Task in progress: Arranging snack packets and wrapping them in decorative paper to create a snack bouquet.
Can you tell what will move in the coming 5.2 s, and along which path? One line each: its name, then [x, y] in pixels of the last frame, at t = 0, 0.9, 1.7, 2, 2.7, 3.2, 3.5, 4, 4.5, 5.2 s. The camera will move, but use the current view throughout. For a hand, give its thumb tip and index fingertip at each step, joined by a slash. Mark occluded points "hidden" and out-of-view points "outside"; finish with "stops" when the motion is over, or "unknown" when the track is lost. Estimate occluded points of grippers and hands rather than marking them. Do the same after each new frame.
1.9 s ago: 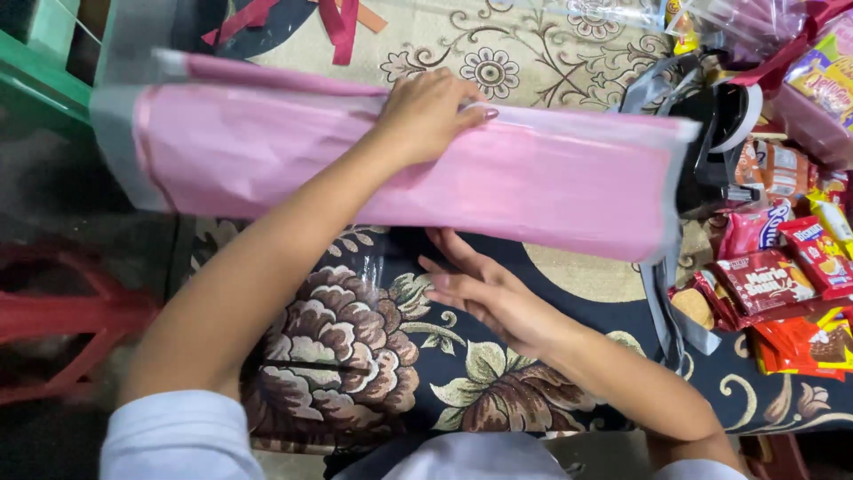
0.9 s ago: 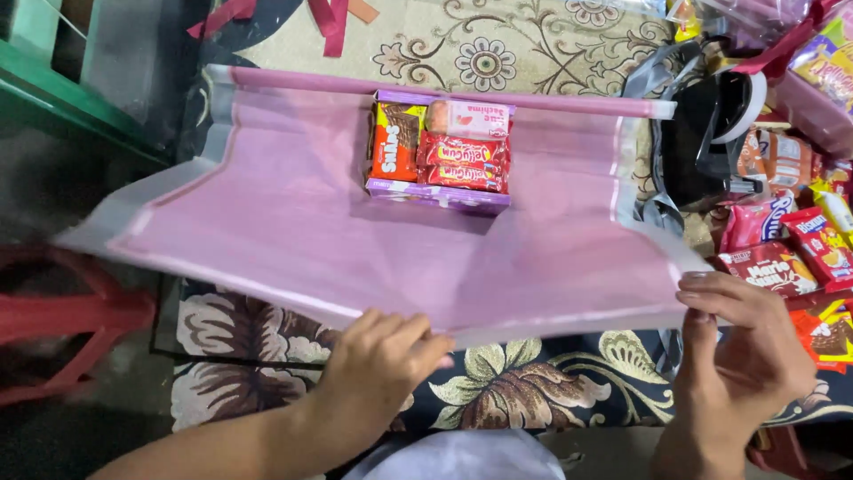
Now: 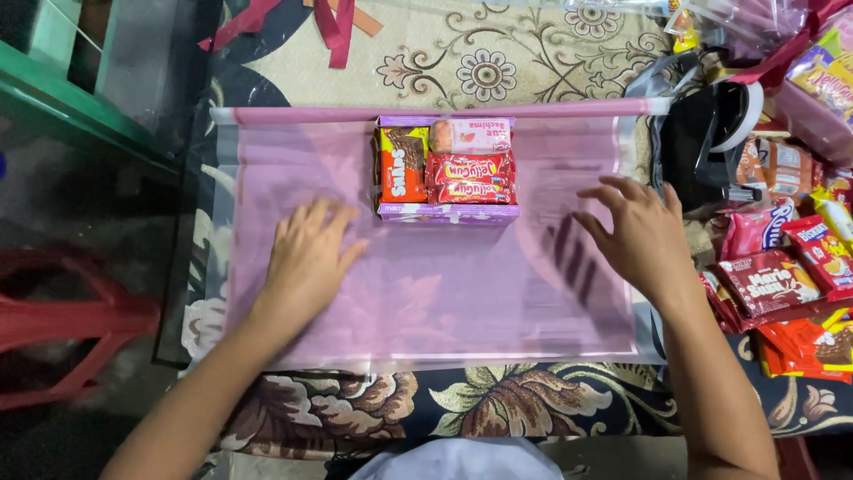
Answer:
pink translucent wrapping paper: [432, 237] [428, 235] [414, 235] [414, 233] [415, 231] [415, 231] [415, 231] [415, 231] [418, 234] [417, 227]
left hand: [361, 247]/[355, 221] [491, 213]/[518, 197] [469, 213]/[472, 197] [486, 247]/[480, 249] [485, 335]/[514, 301] [489, 335]/[515, 304] [488, 332]/[502, 308] [369, 140]/[376, 114] [343, 103]/[345, 96] [342, 103]/[341, 89]
right hand: [576, 213]/[581, 197] [518, 134]/[498, 106] [521, 168]/[535, 111] [516, 212]/[516, 207] [409, 244]/[373, 225] [412, 233]/[375, 217] [411, 247]/[374, 231] [514, 143]/[512, 129] [434, 205]/[428, 157] [556, 118]/[554, 98]

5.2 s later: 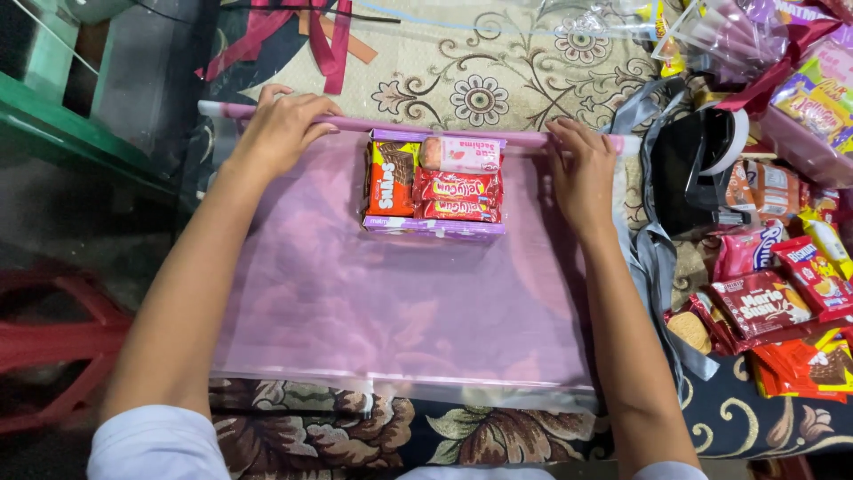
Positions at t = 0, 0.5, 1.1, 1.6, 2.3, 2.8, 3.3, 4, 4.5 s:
pink translucent wrapping paper: [413, 253] [414, 257] [415, 255] [415, 255] [415, 255] [422, 248] [422, 242] stops
left hand: [338, 130]/[337, 117] [333, 139]/[335, 119] [328, 212]/[306, 179] [347, 250]/[342, 223] [426, 362]/[423, 326] [426, 374]/[422, 364] [384, 338]/[369, 338] [385, 338]/[371, 337] [390, 339]/[374, 328]
right hand: [549, 145]/[547, 126] [550, 141]/[549, 137] [529, 223]/[544, 192] [557, 246]/[552, 224] [549, 358]/[537, 351] [476, 372]/[494, 370] [506, 331]/[525, 335] [408, 393]/[402, 390] [435, 429]/[446, 412]

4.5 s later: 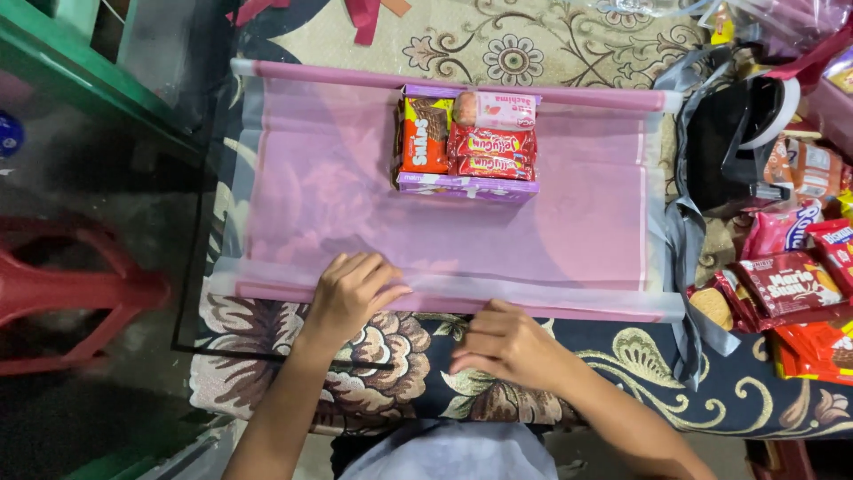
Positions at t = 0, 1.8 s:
left hand: [409, 291]/[394, 279] [445, 315]/[440, 287]
right hand: [452, 374]/[462, 362] outside

